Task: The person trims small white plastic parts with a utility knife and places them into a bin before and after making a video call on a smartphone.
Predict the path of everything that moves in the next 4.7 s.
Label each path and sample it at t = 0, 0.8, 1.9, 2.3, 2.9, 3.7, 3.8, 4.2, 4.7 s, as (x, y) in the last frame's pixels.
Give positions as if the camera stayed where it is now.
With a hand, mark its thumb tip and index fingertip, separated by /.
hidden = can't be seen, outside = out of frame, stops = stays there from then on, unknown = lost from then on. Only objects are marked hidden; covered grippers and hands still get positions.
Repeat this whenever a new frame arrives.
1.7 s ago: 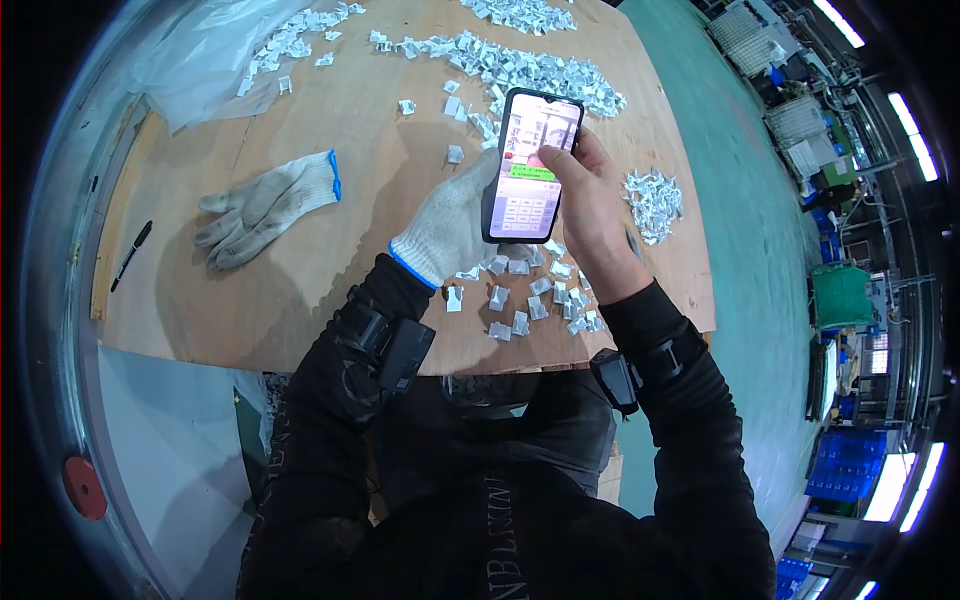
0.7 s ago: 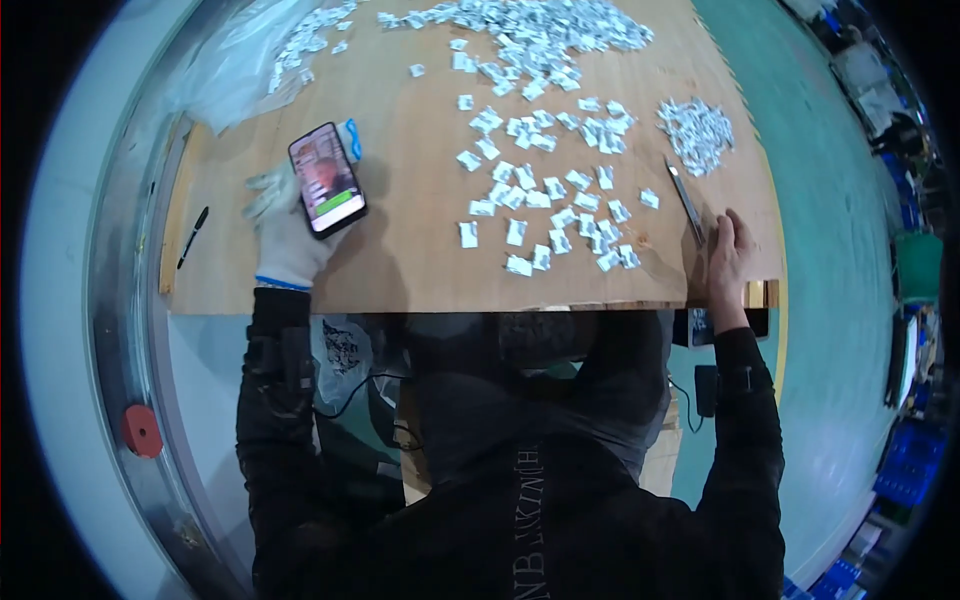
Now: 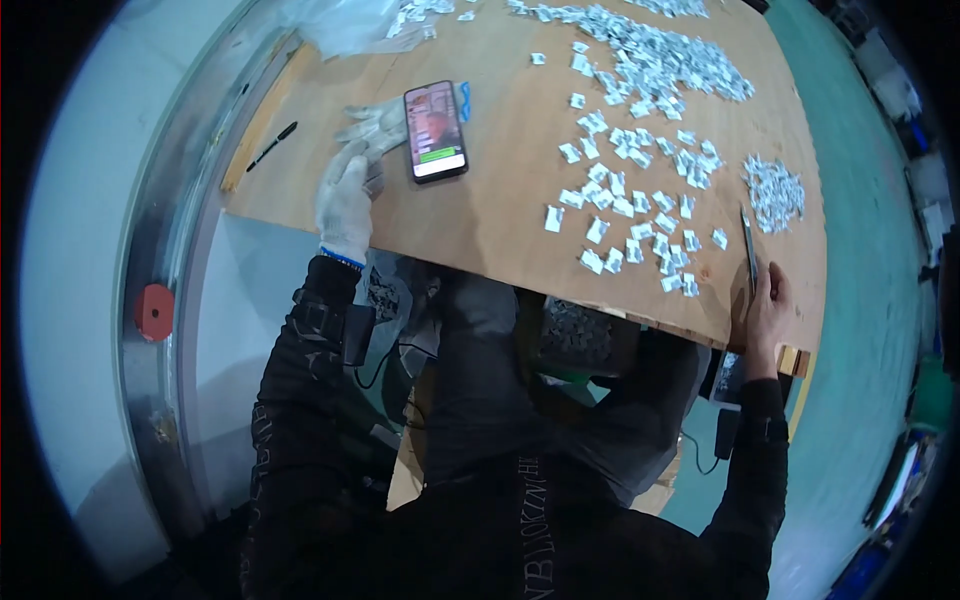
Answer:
left hand: (357, 159)/(366, 144) (556, 185)/(568, 157) (613, 156)/(623, 146) (591, 132)/(605, 124) (582, 125)/(592, 114) (574, 119)/(580, 106) stops
right hand: (766, 270)/(773, 264) (763, 283)/(773, 276) (718, 255)/(723, 239) (732, 283)/(736, 269) (692, 310)/(701, 289) (698, 287)/(700, 267) (702, 290)/(705, 275) (710, 319)/(709, 307) (692, 331)/(700, 315)

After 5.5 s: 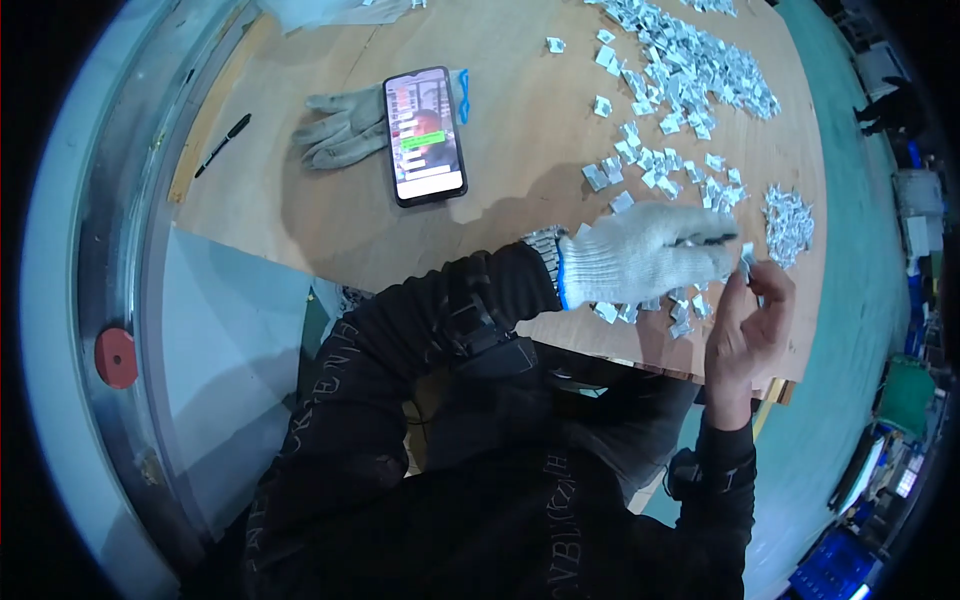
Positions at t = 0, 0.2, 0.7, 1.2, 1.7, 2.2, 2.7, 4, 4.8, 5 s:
metal utility knife: (756, 285) (756, 285) (756, 285) (762, 283) (769, 290) (717, 237) (696, 229) (690, 232) (686, 247) (709, 236)
small white plastic part: (746, 259) (728, 220) (710, 197) (689, 173) (673, 170) (672, 191) stops
left hand: (719, 255)/(725, 239) (716, 232)/(723, 225) (694, 190)/(714, 205) (678, 160)/(689, 184) (665, 145)/(665, 181) (678, 159)/(666, 187) (675, 162)/(669, 193) (678, 164)/(669, 196) (671, 157)/(666, 191) (683, 163)/(666, 190)
right hand: (731, 278)/(752, 267) (712, 240)/(740, 225) (719, 257)/(746, 227) (768, 301)/(776, 288) (764, 299)/(771, 286) (712, 245)/(702, 233) (699, 240)/(682, 226) (691, 242)/(673, 236) (687, 257)/(664, 254) (709, 240)/(685, 246)

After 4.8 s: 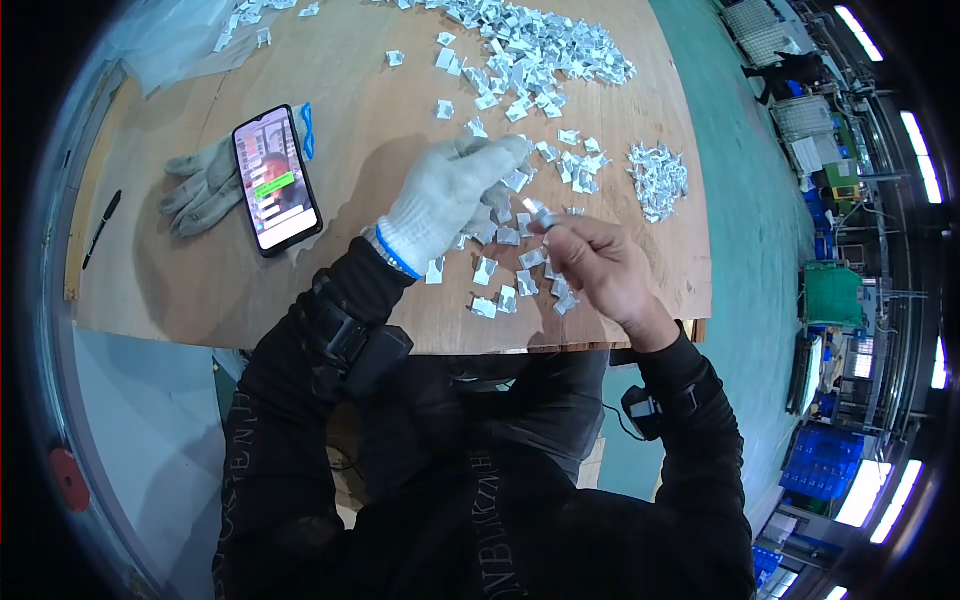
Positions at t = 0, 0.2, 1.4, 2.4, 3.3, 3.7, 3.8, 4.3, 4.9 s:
metal utility knife: (550, 226) (573, 209) (512, 154) (526, 191) (537, 193) (538, 210) (544, 197) (537, 195) (557, 188)
small white plastic part: (516, 180) (521, 177) (475, 135) (502, 158) (506, 168) (503, 163) (501, 164) (505, 169) (515, 169)
left hand: (515, 144)/(517, 178) (529, 147)/(518, 177) (464, 105)/(463, 128) (501, 127)/(493, 146) (504, 133)/(497, 161) (496, 129)/(493, 155) (500, 133)/(493, 158) (505, 133)/(500, 158) (514, 140)/(499, 165)
right hand: (551, 236)/(530, 239) (572, 214)/(550, 225) (494, 138)/(484, 139) (519, 159)/(501, 170) (538, 202)/(520, 192) (528, 223)/(511, 218) (541, 204)/(520, 203) (536, 204)/(516, 202) (539, 187)/(523, 188)

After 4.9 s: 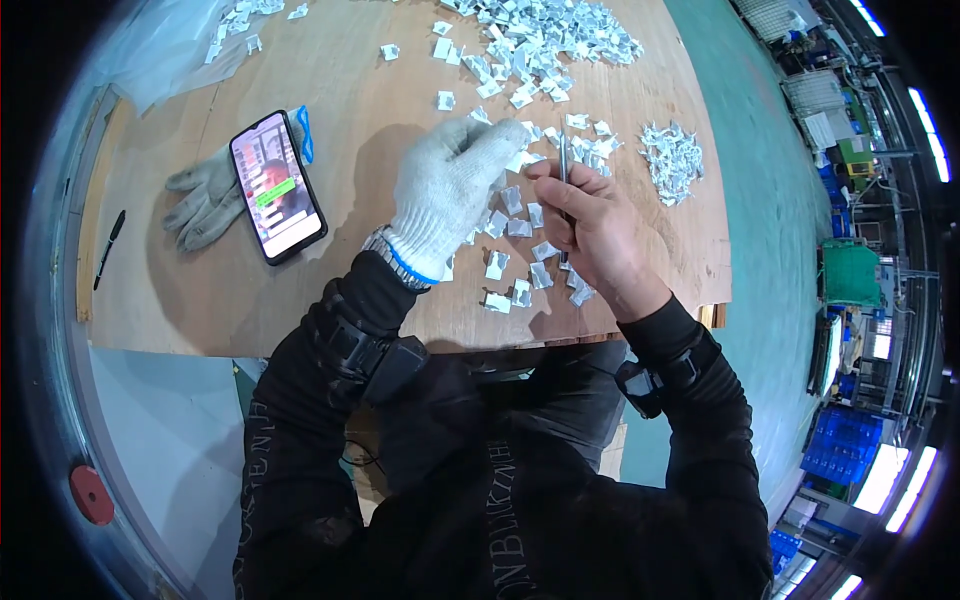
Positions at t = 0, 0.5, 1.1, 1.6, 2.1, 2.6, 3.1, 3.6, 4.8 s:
metal utility knife: (566, 177) (535, 187) (530, 179) (530, 181) (550, 181) (552, 182) (556, 187) (633, 209) hidden
small white plastic part: (521, 160) (512, 152) (506, 147) (505, 148) (520, 146) (552, 158) (580, 171) (605, 183) hidden
left hand: (516, 130)/(503, 157) (507, 119)/(503, 147) (501, 114)/(497, 139) (501, 117)/(491, 143) (511, 123)/(501, 150) (517, 116)/(501, 153) (523, 121)/(507, 153) (513, 117)/(517, 142) (319, 159)/(321, 147)
right hand: (546, 178)/(530, 179) (529, 152)/(514, 160) (524, 150)/(504, 156) (521, 145)/(504, 156) (531, 154)/(519, 159) (540, 150)/(520, 149) (544, 152)/(534, 153) (621, 187)/(612, 188) (584, 197)/(579, 172)

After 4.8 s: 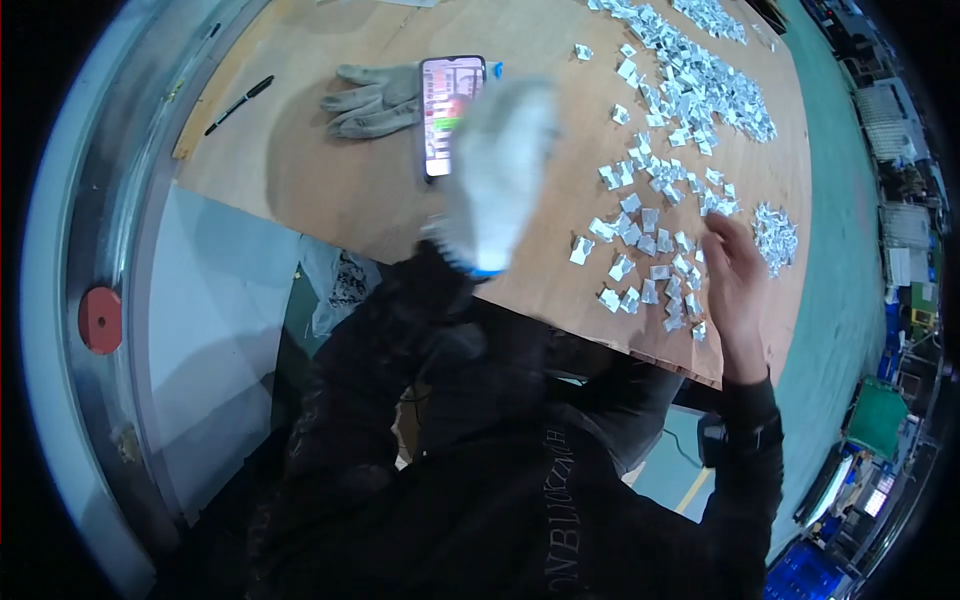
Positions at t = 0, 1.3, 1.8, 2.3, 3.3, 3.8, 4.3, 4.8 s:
black smartphone: (449, 117) (512, 239) (589, 417) (590, 419) (579, 388) (586, 388) (587, 389) (579, 381)
left hand: (539, 112)/(535, 103) (546, 333)/(531, 243) (566, 449)/(608, 419) (563, 403)/(605, 418) (552, 374)/(593, 385) (561, 376)/(595, 384) (563, 378)/(592, 381) (552, 368)/(590, 378)
right hand: (708, 238)/(709, 217) (588, 246)/(547, 217) (630, 425)/(624, 391) (624, 411)/(629, 377) (587, 408)/(599, 367) (591, 406)/(599, 371) (578, 407)/(594, 378) (571, 424)/(600, 378)

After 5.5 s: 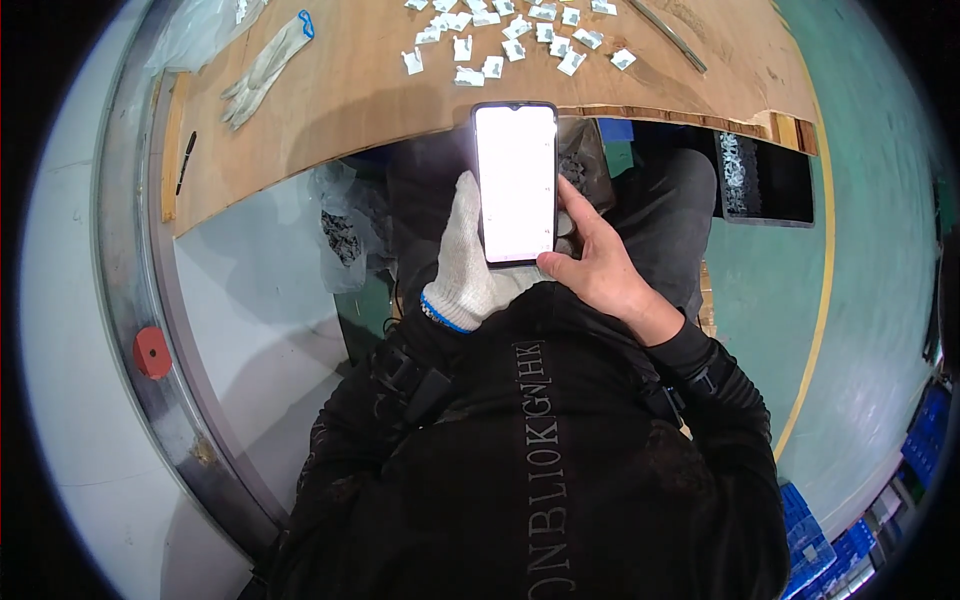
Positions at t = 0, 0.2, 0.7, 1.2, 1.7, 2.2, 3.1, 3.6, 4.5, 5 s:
black smartphone: (516, 183) (516, 184) (516, 185) (517, 185) (519, 181) (519, 183) (520, 185) (529, 188) stops
left hand: (490, 197)/(524, 178) (520, 211)/(527, 179) (496, 189)/(529, 175) (455, 178)/(526, 166) (457, 178)/(529, 170) (474, 188)/(529, 169) (462, 178)/(529, 169) (468, 177)/(536, 176) (475, 177)/(544, 178) (476, 178)/(540, 174)

